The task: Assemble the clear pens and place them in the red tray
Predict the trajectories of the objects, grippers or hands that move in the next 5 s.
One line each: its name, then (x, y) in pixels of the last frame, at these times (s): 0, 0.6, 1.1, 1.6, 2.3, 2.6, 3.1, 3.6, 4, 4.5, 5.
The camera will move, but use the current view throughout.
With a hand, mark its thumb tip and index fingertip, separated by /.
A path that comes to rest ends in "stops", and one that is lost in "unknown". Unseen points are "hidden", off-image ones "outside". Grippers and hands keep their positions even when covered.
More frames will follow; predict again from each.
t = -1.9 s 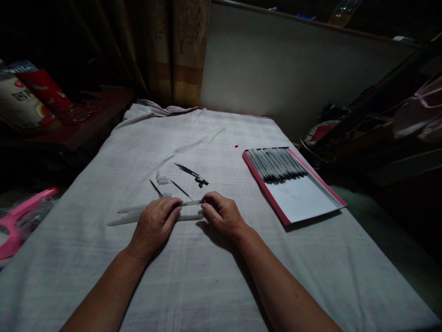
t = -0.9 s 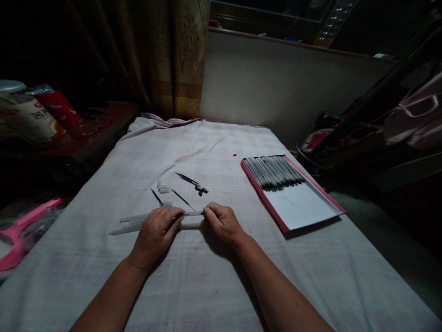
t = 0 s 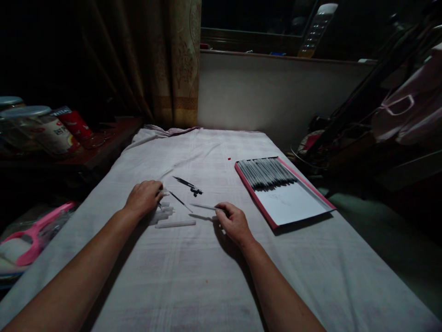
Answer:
clear pen: (207, 207) (200, 211) (197, 216) (195, 219) (281, 168) (280, 168) hidden hidden hidden hidden hidden
clear pen barrel: (175, 224) (175, 224) (175, 224) (175, 224) (175, 224) (175, 224) (175, 224) (175, 224) (175, 224) (175, 229) (166, 203)
clear pen cap: (164, 191) (182, 210) (182, 217) (181, 219) hidden hidden hidden hidden hidden hidden hidden
left hand: (162, 194)/(162, 192) (181, 213)/(181, 210) (183, 218)/(185, 217) (183, 220)/(186, 219) (165, 203)/(165, 198) (163, 202)/(163, 198) (160, 202)/(163, 197) (135, 197)/(141, 193) (132, 196)/(137, 192) (142, 198)/(147, 194) (165, 209)/(169, 206)
right hand: (217, 210)/(213, 210) (218, 211)/(214, 212) (214, 216)/(209, 217) (209, 219)/(204, 222) (279, 167)/(280, 167) (274, 170)/(275, 170) (262, 165)/(260, 164) (180, 191)/(180, 191) (171, 203)/(171, 203) (189, 228)/(188, 225) (190, 211)/(191, 207)

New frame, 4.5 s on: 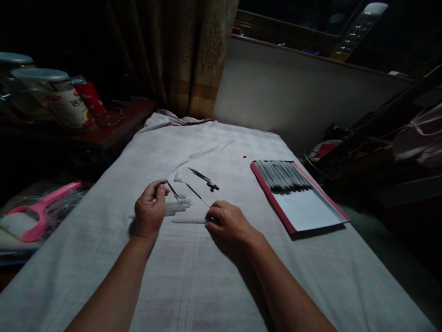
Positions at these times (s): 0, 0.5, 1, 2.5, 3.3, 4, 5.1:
clear pen barrel: (191, 221) (185, 195) (181, 195) (190, 199) (195, 205) (198, 209) (200, 211)
black ink refill: (198, 196) (197, 194) (209, 193) hidden hidden hidden hidden
left hand: (164, 186)/(167, 182) (187, 200)/(188, 197) (181, 197)/(183, 194) (190, 202)/(192, 199) (197, 207)/(197, 204) (199, 210)/(200, 205) (201, 212)/(202, 207)
right hand: (206, 223)/(205, 219) (208, 205)/(208, 201) (224, 197)/(220, 196) (218, 197)/(214, 185) (221, 203)/(216, 199) (221, 205)/(222, 202) (219, 209)/(217, 210)

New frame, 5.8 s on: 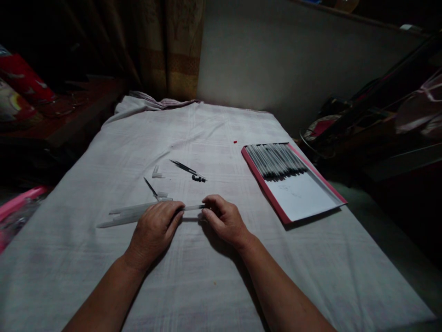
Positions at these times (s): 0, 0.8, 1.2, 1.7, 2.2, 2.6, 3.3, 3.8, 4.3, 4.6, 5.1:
clear pen barrel: (186, 207) (186, 209) (188, 209) (195, 206) (208, 200) (211, 196) (211, 193) (201, 202) (200, 206) stops
clear pen cap: hidden hidden hidden hidden hidden hidden (179, 190) (184, 197) (185, 202) stops
black pen end plug: (202, 207) (203, 208) (205, 207) (213, 203) hidden hidden hidden hidden hidden hidden hidden
left hand: (182, 213)/(184, 208) (182, 214)/(184, 208) (184, 216)/(184, 206) (183, 212)/(181, 212) (166, 193)/(167, 192) (165, 194)/(162, 194) (178, 190)/(175, 189) (186, 197)/(178, 195) (187, 199)/(188, 199) stops
right hand: (204, 210)/(201, 207) (203, 211)/(201, 209) (209, 206)/(207, 214) (212, 202)/(209, 203) (215, 203)/(211, 205) (218, 199)/(214, 201) (222, 198)/(215, 198) (215, 205)/(209, 207) (212, 209)/(210, 213) (213, 210)/(208, 213) (210, 212)/(202, 214)

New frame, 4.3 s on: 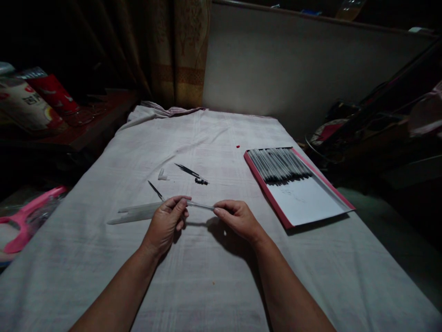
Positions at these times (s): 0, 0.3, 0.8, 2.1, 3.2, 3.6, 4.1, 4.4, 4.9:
clear pen barrel: (201, 207) (199, 206) (199, 208) (204, 212) (294, 160) hidden hidden hidden hidden
clear pen barrel: hidden hidden hidden hidden hidden hidden (159, 204) (153, 206) (138, 196)
left hand: (189, 199)/(190, 200) (186, 197)/(188, 200) (187, 198)/(188, 202) (190, 204)/(199, 206) (185, 196)/(193, 193) (186, 197)/(186, 203) (115, 180)/(116, 193) (106, 178)/(110, 190) (163, 204)/(167, 201)
right hand: (212, 210)/(211, 214) (213, 211)/(209, 215) (210, 213)/(203, 215) (212, 214)/(212, 226) (289, 158)/(290, 160) (270, 155)/(265, 153) (181, 201)/(179, 196) (170, 208)/(170, 200) (189, 201)/(188, 199)

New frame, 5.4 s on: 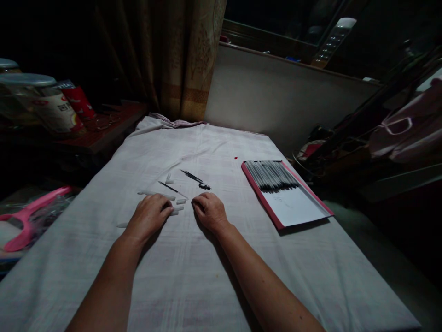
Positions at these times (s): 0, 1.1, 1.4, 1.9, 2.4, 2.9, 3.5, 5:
black ink refill: (173, 190) (199, 185) (223, 191) (220, 194) hidden hidden hidden hidden
clear pen barrel: (163, 209) (159, 191) (173, 193) (182, 201) (172, 191) (167, 190) (192, 204) (184, 201)
clear pen cap: (181, 201) (181, 201) (181, 201) (181, 201) (181, 201) (183, 199) (213, 198) (208, 203)
left hand: (173, 208)/(171, 210) (154, 182)/(146, 177) (183, 195)/(184, 186) (187, 205)/(197, 196) (176, 193)/(178, 188) (173, 189)/(177, 184) (196, 207)/(199, 202) (189, 202)/(191, 197)
right hand: (194, 204)/(191, 203) (214, 195)/(210, 194) (242, 185)/(239, 187) (237, 188)/(233, 190) (202, 205)/(197, 193) (186, 200)/(185, 198) (212, 198)/(216, 198) (207, 189)/(206, 187)

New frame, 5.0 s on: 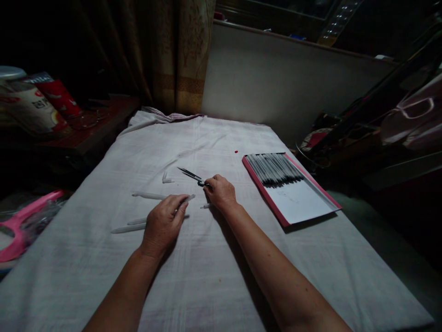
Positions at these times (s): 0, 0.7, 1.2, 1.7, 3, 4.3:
clear pen barrel: (181, 203) (193, 208) (198, 213) stops
black pen end plug: (207, 184) (207, 206) (212, 212) stops
left hand: (186, 203)/(189, 198) (199, 213)/(202, 207) (203, 217)/(207, 212) stops
right hand: (205, 187)/(204, 185) (211, 208)/(205, 205) (213, 209)/(213, 221) (213, 210)/(212, 220) (212, 214)/(212, 221) (216, 213)/(212, 214)

